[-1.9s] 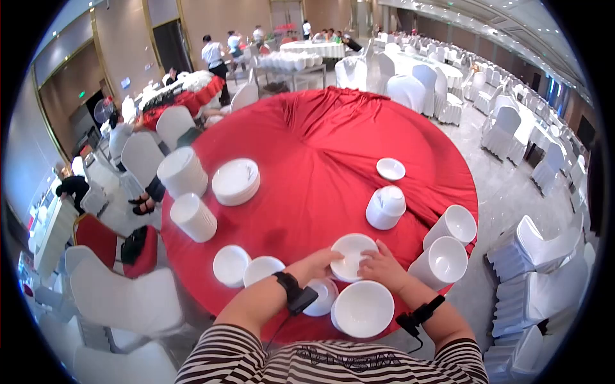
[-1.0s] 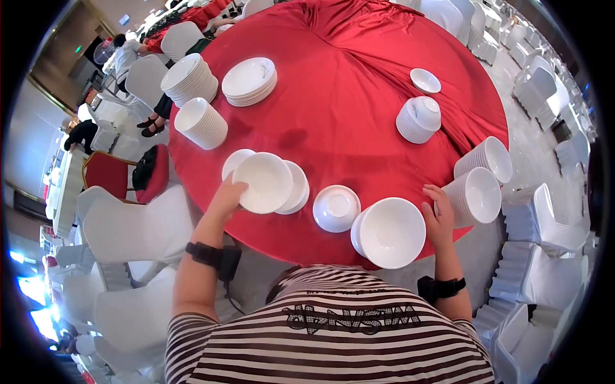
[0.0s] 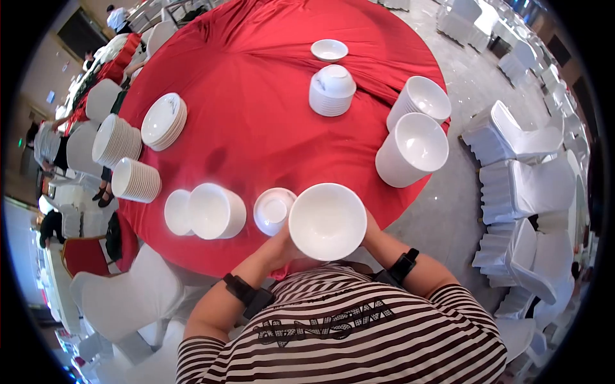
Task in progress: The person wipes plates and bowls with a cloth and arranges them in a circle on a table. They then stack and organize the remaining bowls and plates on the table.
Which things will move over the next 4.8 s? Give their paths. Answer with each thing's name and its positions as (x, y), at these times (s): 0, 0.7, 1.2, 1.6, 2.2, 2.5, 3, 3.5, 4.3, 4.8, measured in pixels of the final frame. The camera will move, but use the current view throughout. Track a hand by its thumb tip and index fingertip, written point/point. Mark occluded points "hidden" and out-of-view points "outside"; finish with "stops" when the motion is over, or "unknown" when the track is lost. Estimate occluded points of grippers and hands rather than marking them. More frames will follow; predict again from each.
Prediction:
tall stack of large white bowls: (328, 222) (347, 163) (343, 152) stops
small nested white bowls: (275, 211) (275, 211) (275, 211) (275, 211) (274, 213) (276, 215) (268, 235) (279, 229) (280, 222) (269, 203)
left hand: (300, 217)/(319, 215) (327, 152)/(343, 158) (316, 137)/(332, 155) (296, 163)/(300, 158) (267, 225)/(262, 220) (269, 231)/(267, 220) (245, 230)/(268, 226) (270, 237)/(272, 218) (260, 249)/(256, 232) (171, 249)/(167, 243)
right hand: (348, 195)/(331, 199) (370, 148)/(354, 146) (369, 149)/(359, 144) (367, 180)/(358, 176) (275, 200)/(285, 198) (281, 193)/(276, 201) (283, 250)/(279, 238) (303, 247)/(292, 239) (301, 216)/(295, 198) (300, 198)/(307, 186)

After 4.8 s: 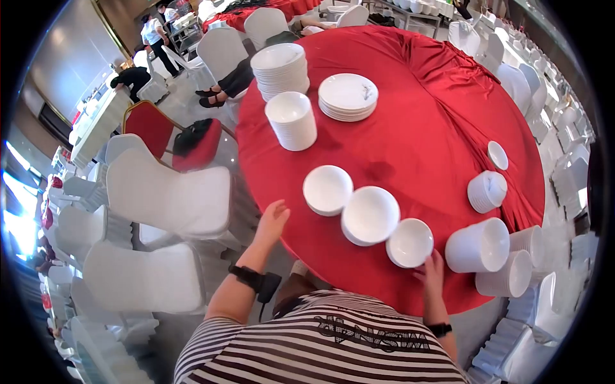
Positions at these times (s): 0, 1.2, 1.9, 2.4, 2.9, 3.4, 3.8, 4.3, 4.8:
red tablecloth: (402, 154) (402, 154) (402, 154) (402, 154) (402, 154) (402, 154) (402, 154) (368, 209) (366, 215)
left hand: (288, 211)/(283, 202) (290, 254)/(290, 254) (267, 277)/(269, 274) (317, 311)/(326, 300) (323, 294)/(328, 301) (319, 301)/(328, 287) (302, 326)/(327, 316) (258, 274)/(263, 270) (266, 293)/(272, 287)
right hand: (429, 257)/(433, 251) (337, 337)/(343, 333) (341, 296)/(347, 292) (338, 320)/(333, 312) (327, 311)/(316, 299) (310, 321)/(308, 315) (339, 349)/(330, 321) (324, 344)/(323, 335) (336, 349)/(348, 344)

